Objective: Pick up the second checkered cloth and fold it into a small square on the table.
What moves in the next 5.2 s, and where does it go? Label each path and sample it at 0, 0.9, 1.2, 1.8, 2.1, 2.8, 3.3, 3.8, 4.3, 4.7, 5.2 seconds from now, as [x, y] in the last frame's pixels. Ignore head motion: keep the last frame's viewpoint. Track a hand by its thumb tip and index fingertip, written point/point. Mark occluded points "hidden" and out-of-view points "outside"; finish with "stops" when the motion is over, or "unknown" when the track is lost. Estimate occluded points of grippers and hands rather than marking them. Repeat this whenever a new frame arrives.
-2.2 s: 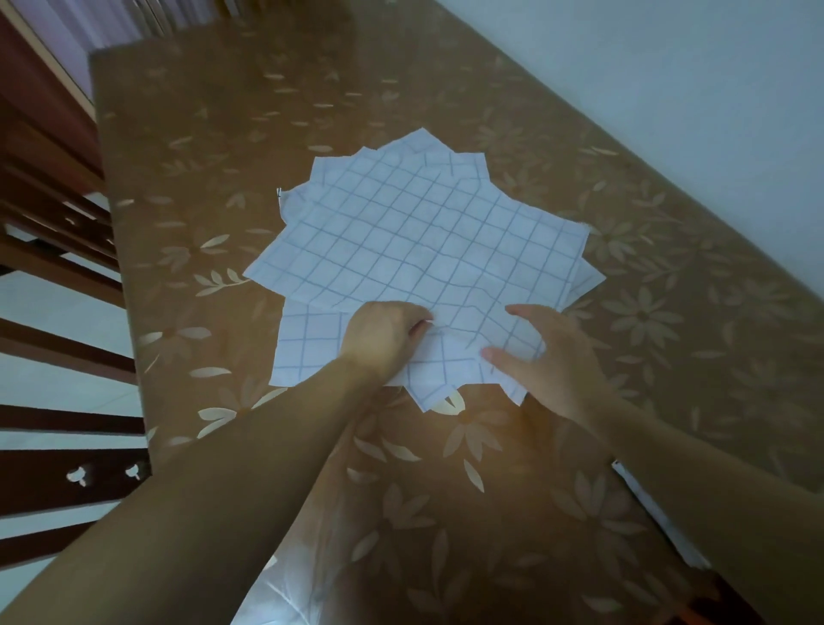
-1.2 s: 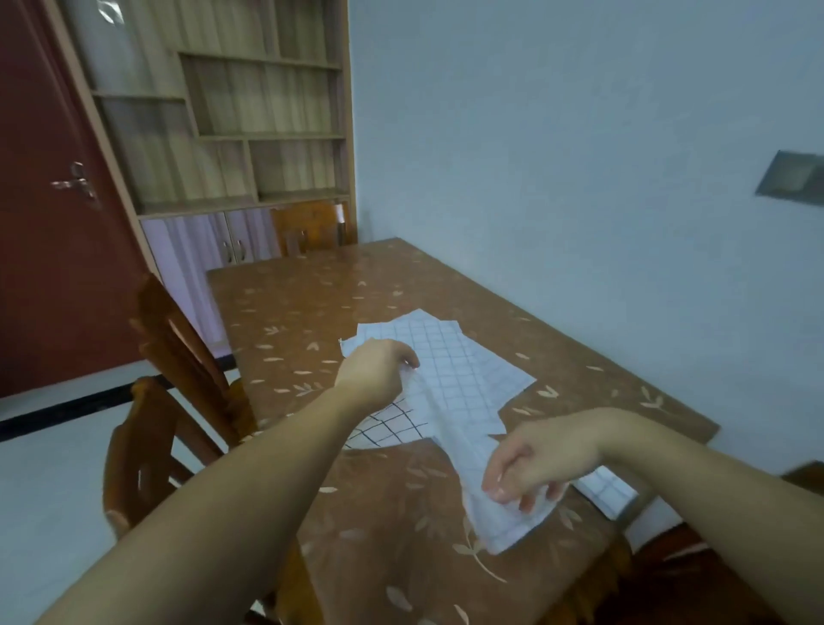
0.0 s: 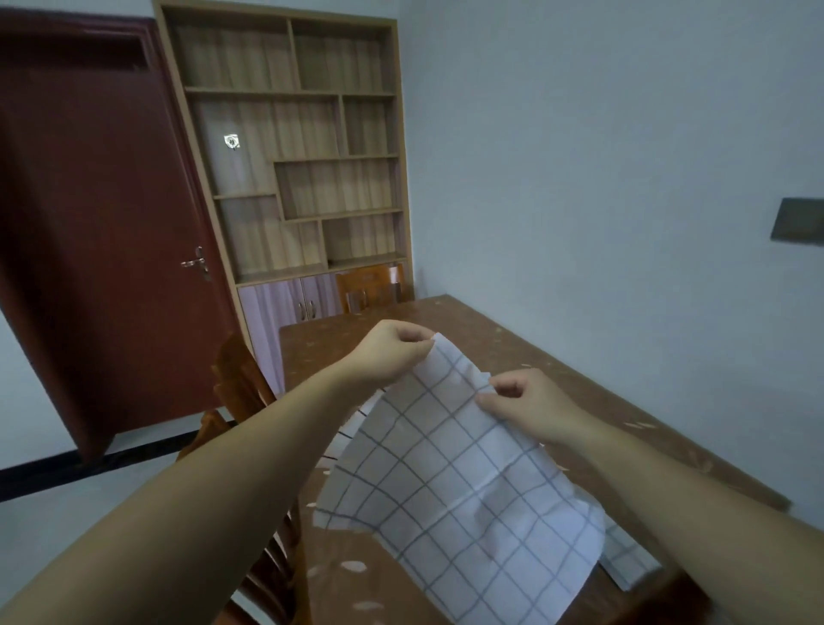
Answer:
white checkered cloth: [461, 490] [421, 451] [418, 453] [413, 434] [406, 420] [423, 440] [463, 467] [458, 496] [431, 502] [440, 494] [441, 450]
left hand: [441, 342]/[448, 352] [391, 317]/[402, 326] [378, 321]/[388, 326] [366, 301]/[376, 305] [360, 292]/[371, 300] [352, 293]/[361, 301] [398, 419]/[407, 428] [387, 406]/[396, 411] [383, 428]/[386, 420] [378, 411]/[379, 402] [374, 391]/[366, 357]
right hand: [476, 395]/[489, 411] [527, 451]/[536, 471] [523, 467]/[522, 461] [521, 471]/[519, 464] [516, 465]/[516, 465] [425, 348]/[418, 358] [514, 348]/[511, 364] [518, 429]/[510, 435] [495, 440]/[498, 448] [508, 416]/[503, 426] [520, 390]/[523, 372]

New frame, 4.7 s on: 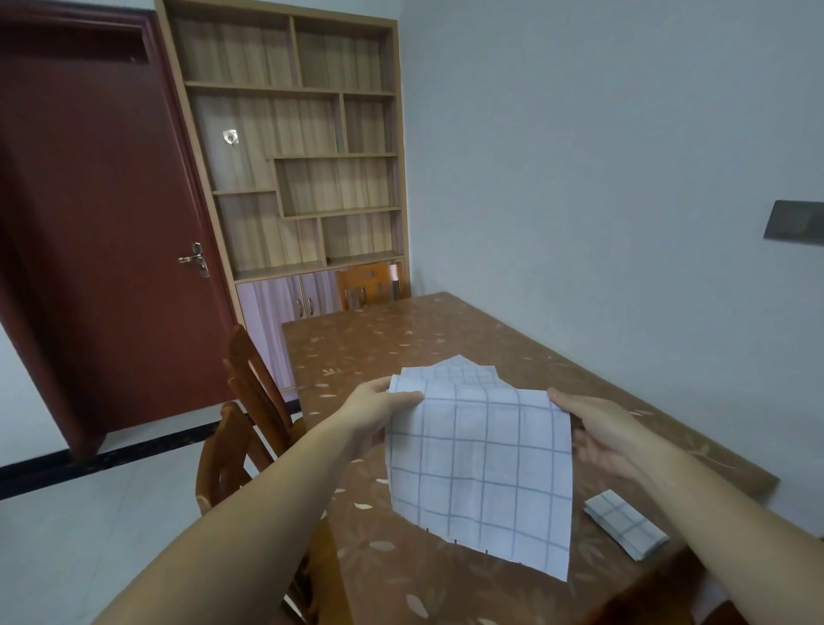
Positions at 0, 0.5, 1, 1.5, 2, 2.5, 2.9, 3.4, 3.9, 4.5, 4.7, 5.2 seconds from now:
white checkered cloth: [483, 466] [483, 426] [490, 404] [478, 396] [466, 384] [425, 422] [475, 419] [503, 361] [525, 375] [493, 408] [489, 400] [485, 383]
left hand: [425, 391]/[421, 385] [422, 372]/[409, 343] [410, 353]/[410, 335] [396, 337]/[403, 331] [388, 324]/[395, 328] [432, 318]/[441, 325] [419, 331]/[414, 342] [413, 281]/[452, 313] [483, 353]/[486, 350] [457, 367]/[458, 354] [446, 364]/[448, 354] [427, 347]/[434, 334]
right hand: [543, 395]/[536, 405] [556, 371]/[555, 355] [569, 349]/[571, 332] [569, 359]/[557, 346] [567, 344]/[553, 340] [434, 357]/[435, 346] [470, 316]/[465, 331] [554, 269]/[542, 293] [574, 283]/[567, 310] [533, 370]/[521, 376] [538, 379]/[519, 374] [544, 357]/[529, 360]

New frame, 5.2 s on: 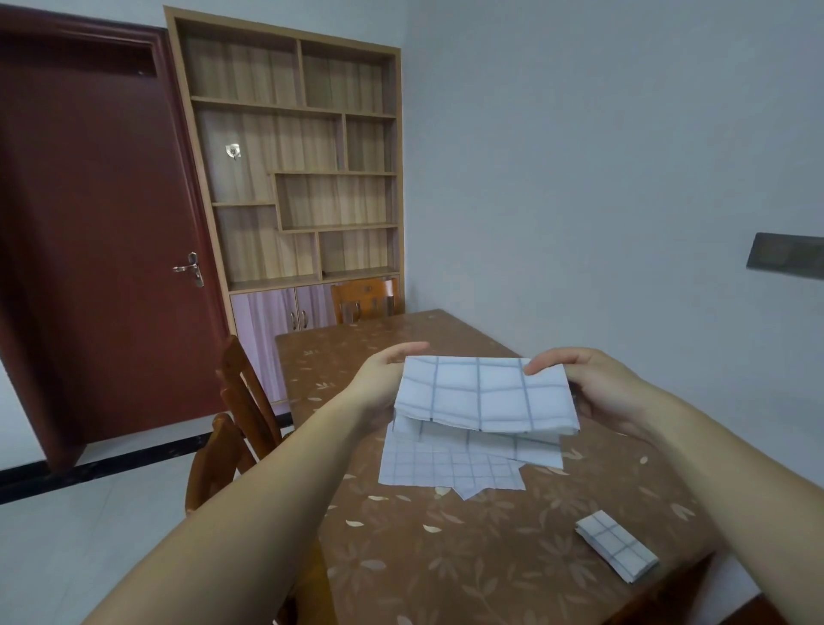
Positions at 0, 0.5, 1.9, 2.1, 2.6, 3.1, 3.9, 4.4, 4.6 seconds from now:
white checkered cloth: [484, 399] [482, 377] [476, 349] [484, 340] [473, 361] [477, 355] [503, 362] [506, 368] [510, 390]
left hand: [428, 363]/[435, 350] [438, 356]/[447, 355] [452, 337]/[457, 356] [445, 340]/[460, 335] [440, 327]/[449, 323] [446, 347]/[457, 348] [471, 318]/[482, 351] [503, 388]/[511, 393] [501, 403]/[504, 421]
right hand: [542, 376]/[527, 378] [536, 353]/[530, 358] [502, 344]/[504, 368] [510, 341]/[505, 358] [525, 339]/[503, 345] [503, 353]/[490, 314] [501, 335]/[498, 352] [525, 331]/[525, 364] [525, 352]/[530, 383]

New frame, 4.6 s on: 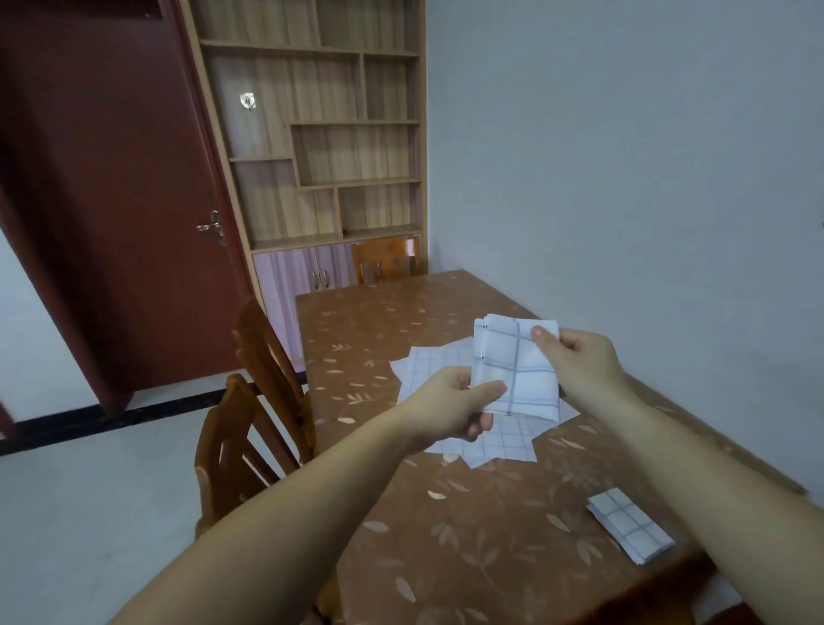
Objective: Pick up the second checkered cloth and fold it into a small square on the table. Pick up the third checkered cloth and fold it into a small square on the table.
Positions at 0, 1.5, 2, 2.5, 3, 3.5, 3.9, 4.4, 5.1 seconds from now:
white checkered cloth: [515, 367] [367, 468] [350, 467] stops
white checkered cloth: [483, 438] [483, 438] [483, 438] [483, 438] [458, 415] [461, 418] [474, 446] [482, 506] [481, 523]
left hand: [501, 384]/[502, 404] [356, 472]/[359, 486] [334, 471]/[326, 480] [420, 416]/[420, 412] [459, 450]/[448, 427] [454, 450]/[451, 434] [445, 463]/[454, 451] [473, 477]/[465, 470] [461, 456]/[458, 452]
right hand: [534, 326]/[538, 361] [390, 473]/[387, 472] [373, 468]/[374, 467] [474, 432]/[472, 436] [482, 445]/[498, 426] [488, 437]/[487, 442] [489, 443]/[508, 469] [494, 470]/[494, 474] [477, 452]/[475, 455]

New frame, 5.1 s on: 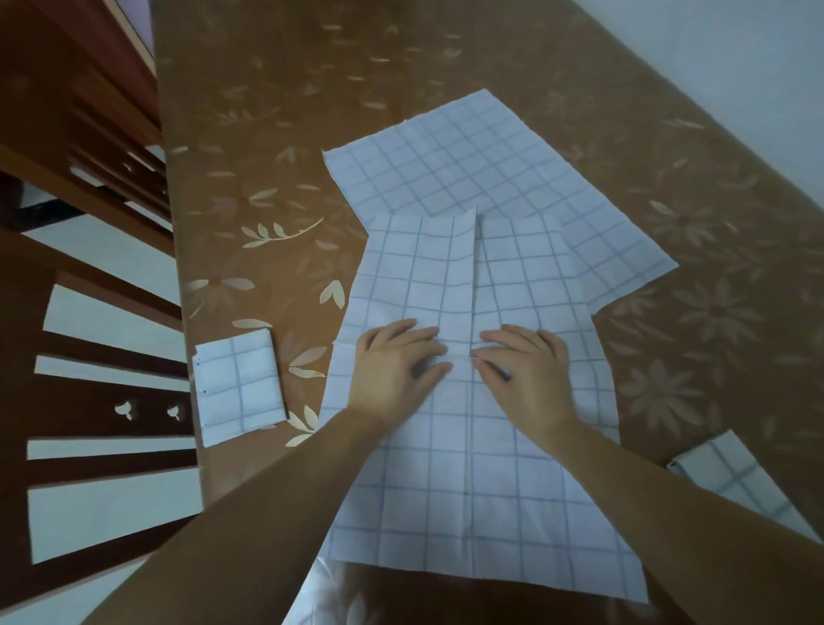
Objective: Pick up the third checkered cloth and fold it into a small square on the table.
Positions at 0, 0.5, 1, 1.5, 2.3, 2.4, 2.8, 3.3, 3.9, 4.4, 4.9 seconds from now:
white checkered cloth: [471, 393] [437, 417] [420, 507] outside outside outside outside hidden hidden hidden hidden
left hand: [447, 364]/[443, 350] [424, 334]/[400, 326] [171, 437]/[66, 412] unknown
right hand: [478, 359]/[474, 357] [483, 353]/[488, 367] [530, 534]/[588, 493] unknown

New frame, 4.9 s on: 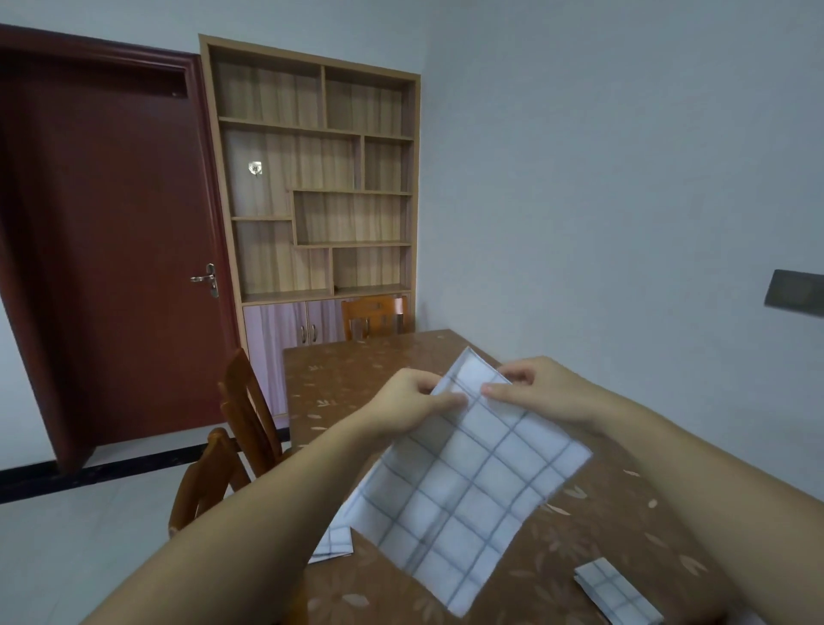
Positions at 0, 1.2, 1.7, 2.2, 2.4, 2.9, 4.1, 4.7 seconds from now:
white checkered cloth: [461, 479] [462, 440] [452, 486] [432, 492] [435, 470] [471, 443] [484, 427] [469, 404]
left hand: [464, 398]/[462, 408] [431, 362]/[439, 384] [472, 379]/[437, 417] [452, 385]/[429, 414] [447, 386]/[430, 412] [443, 396]/[443, 414] [415, 387]/[423, 386] [418, 362]/[430, 378]
right hand: [479, 386]/[483, 396] [518, 355]/[509, 365] [452, 366]/[446, 366] [435, 381]/[428, 382] [452, 348]/[450, 354] [485, 322]/[486, 340] [518, 396]/[504, 392] [547, 387]/[506, 381]

